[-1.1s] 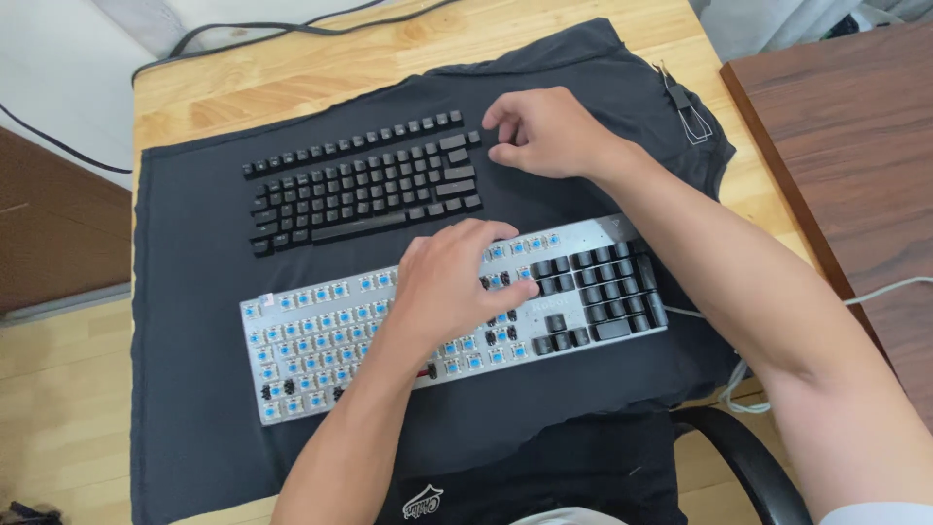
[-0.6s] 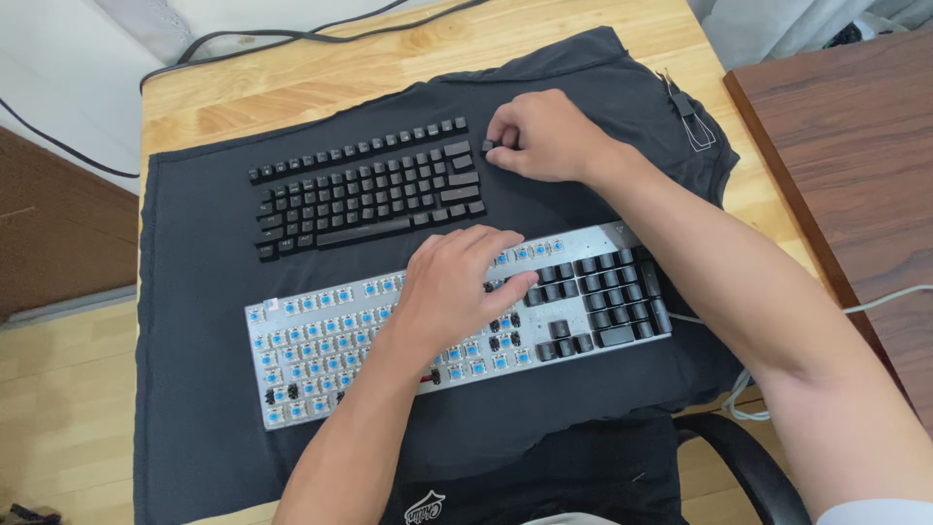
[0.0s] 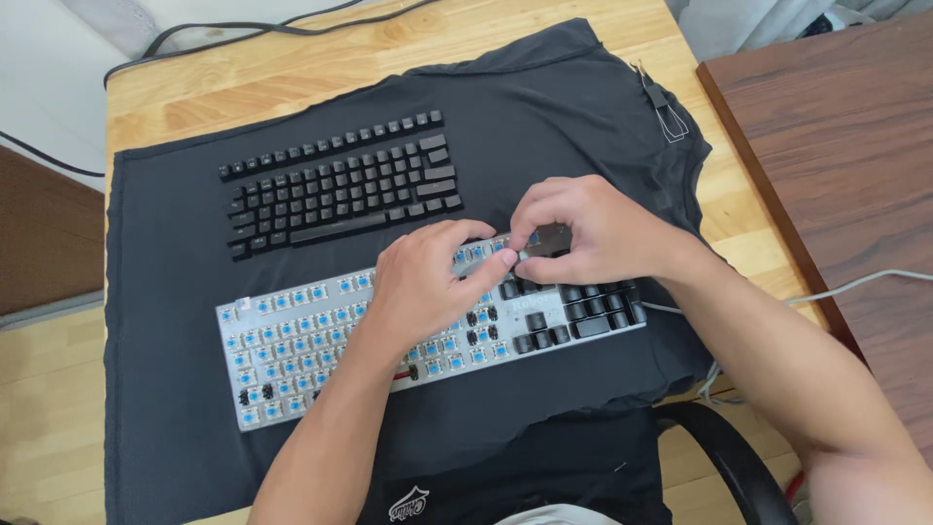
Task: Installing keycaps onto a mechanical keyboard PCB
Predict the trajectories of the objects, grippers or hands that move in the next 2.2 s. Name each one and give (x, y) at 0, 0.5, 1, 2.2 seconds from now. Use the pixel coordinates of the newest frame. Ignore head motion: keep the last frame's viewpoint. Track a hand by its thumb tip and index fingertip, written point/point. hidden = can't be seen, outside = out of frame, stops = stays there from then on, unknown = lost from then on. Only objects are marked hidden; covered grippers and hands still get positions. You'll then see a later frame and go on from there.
small black keycap: (520, 257) (512, 267) hidden (505, 272)
left hand: (509, 255)/(493, 238) (505, 268)/(493, 234) (508, 271)/(498, 233) (486, 285)/(488, 244)
right hand: (519, 268)/(515, 254) (512, 278)/(506, 265) (560, 199)/(558, 181) (487, 224)/(488, 218)

